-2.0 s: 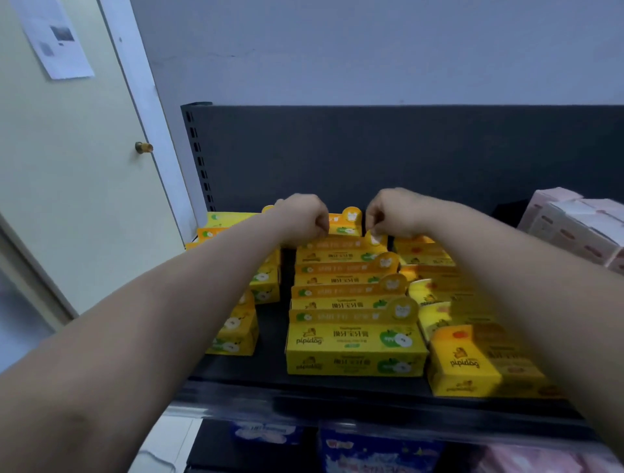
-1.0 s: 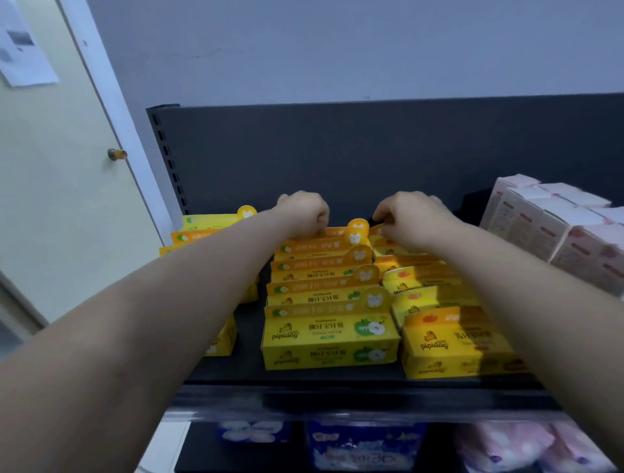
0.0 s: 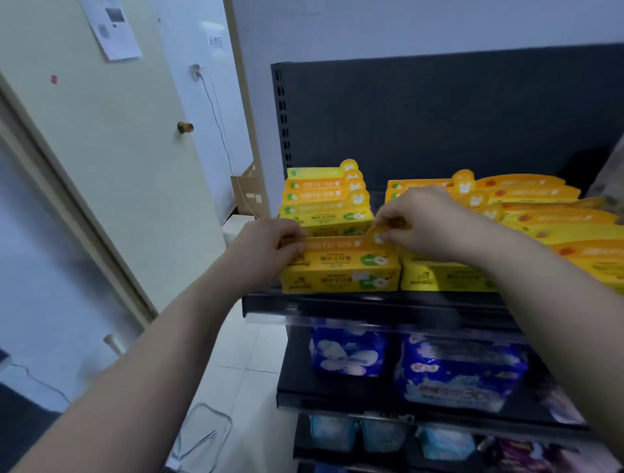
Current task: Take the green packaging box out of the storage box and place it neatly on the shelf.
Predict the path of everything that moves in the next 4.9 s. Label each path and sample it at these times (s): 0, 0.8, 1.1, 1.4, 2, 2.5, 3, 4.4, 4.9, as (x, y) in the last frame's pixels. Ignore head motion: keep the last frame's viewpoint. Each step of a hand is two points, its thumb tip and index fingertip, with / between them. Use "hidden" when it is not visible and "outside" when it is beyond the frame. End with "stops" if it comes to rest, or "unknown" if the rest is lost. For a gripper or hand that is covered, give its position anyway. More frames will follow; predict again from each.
yellow-green toothpaste box with green apple: (327, 217) (335, 228) stops
orange-topped toothpaste box with green apple: (324, 197) (324, 197) (330, 205) (333, 210) stops
orange-topped toothpaste box with green apple: (323, 184) (323, 184) (323, 184) (323, 184) (328, 196) (334, 196) stops
yellow-green toothpaste box with green apple: (321, 173) (321, 173) (321, 173) (321, 173) (321, 173) (331, 180) (337, 186) stops
left hand: (303, 240)/(309, 244) (284, 179)/(285, 188) (294, 191)/(295, 191) (300, 189)/(302, 195) (290, 174)/(290, 184) (301, 176)/(301, 173) (300, 166)/(300, 167) (468, 270)/(459, 220) (515, 257)/(491, 211)
right hand: (375, 231)/(370, 229) (367, 212)/(365, 215) (360, 196)/(356, 193) (359, 201)/(357, 200) (354, 191)/(352, 193) (365, 169)/(357, 161) (355, 202)/(370, 161) (504, 266)/(521, 207) (591, 244)/(595, 200)

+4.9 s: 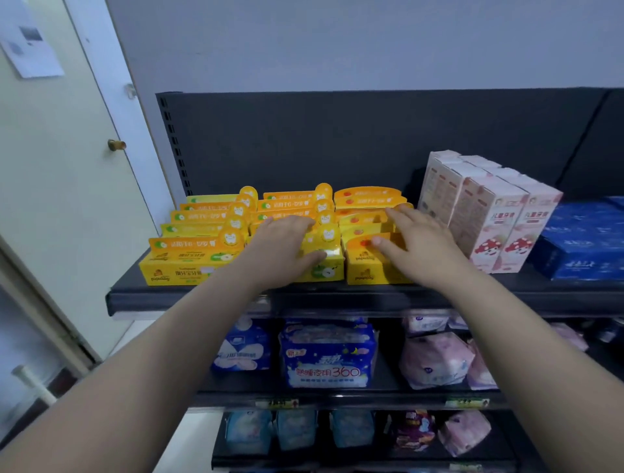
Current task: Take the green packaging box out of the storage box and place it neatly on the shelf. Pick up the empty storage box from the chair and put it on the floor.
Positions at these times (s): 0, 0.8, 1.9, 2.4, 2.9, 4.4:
left hand: (324, 249)/(316, 215) (315, 208)/(308, 198) (339, 254)/(335, 210) (331, 261)/(328, 206) (345, 263)/(339, 218) unknown
right hand: (372, 236)/(385, 205) (362, 210)/(363, 201) (368, 262)/(368, 215) (371, 259)/(380, 204) (384, 265)/(395, 220) unknown

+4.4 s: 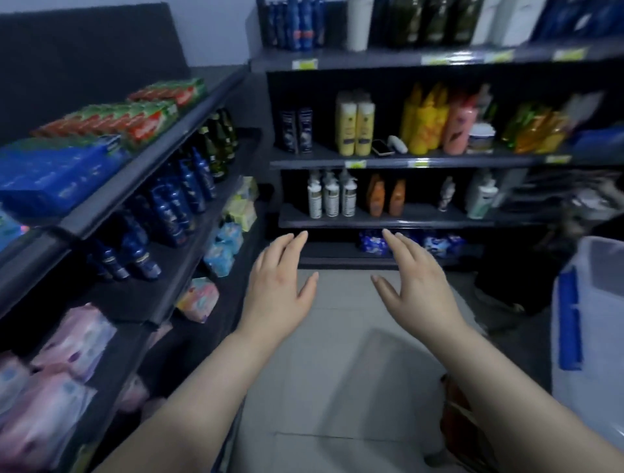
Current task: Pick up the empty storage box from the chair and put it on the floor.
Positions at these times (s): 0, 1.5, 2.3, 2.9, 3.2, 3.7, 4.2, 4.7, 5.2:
clear plastic storage box with blue latches: (593, 336) outside outside hidden hidden hidden hidden hidden hidden
left hand: (314, 270)/(302, 232) (621, 341)/(598, 291) outside unknown
right hand: (374, 275)/(386, 231) outside outside unknown

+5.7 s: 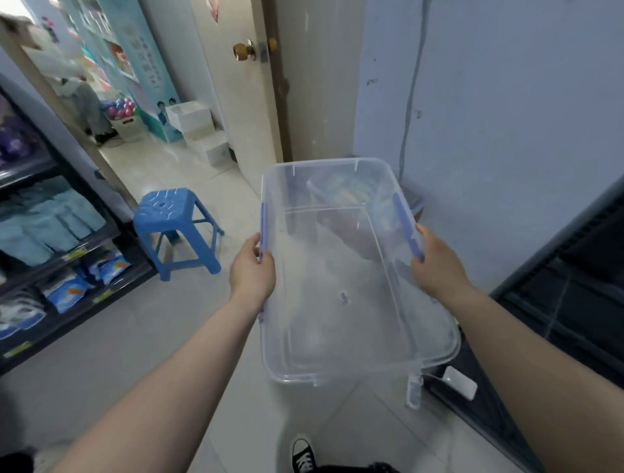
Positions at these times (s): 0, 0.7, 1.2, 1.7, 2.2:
clear plastic storage box with blue latches: (346, 271) (368, 175) (370, 163) stops
left hand: (263, 248)/(256, 230) (315, 166)/(308, 159) (335, 171)/(326, 166) (352, 182)/(331, 179) (353, 179)/(342, 173)
right hand: (417, 254)/(418, 224) (415, 165)/(416, 149) (410, 158)/(412, 142) (384, 180)/(388, 172) (373, 195)/(372, 185)

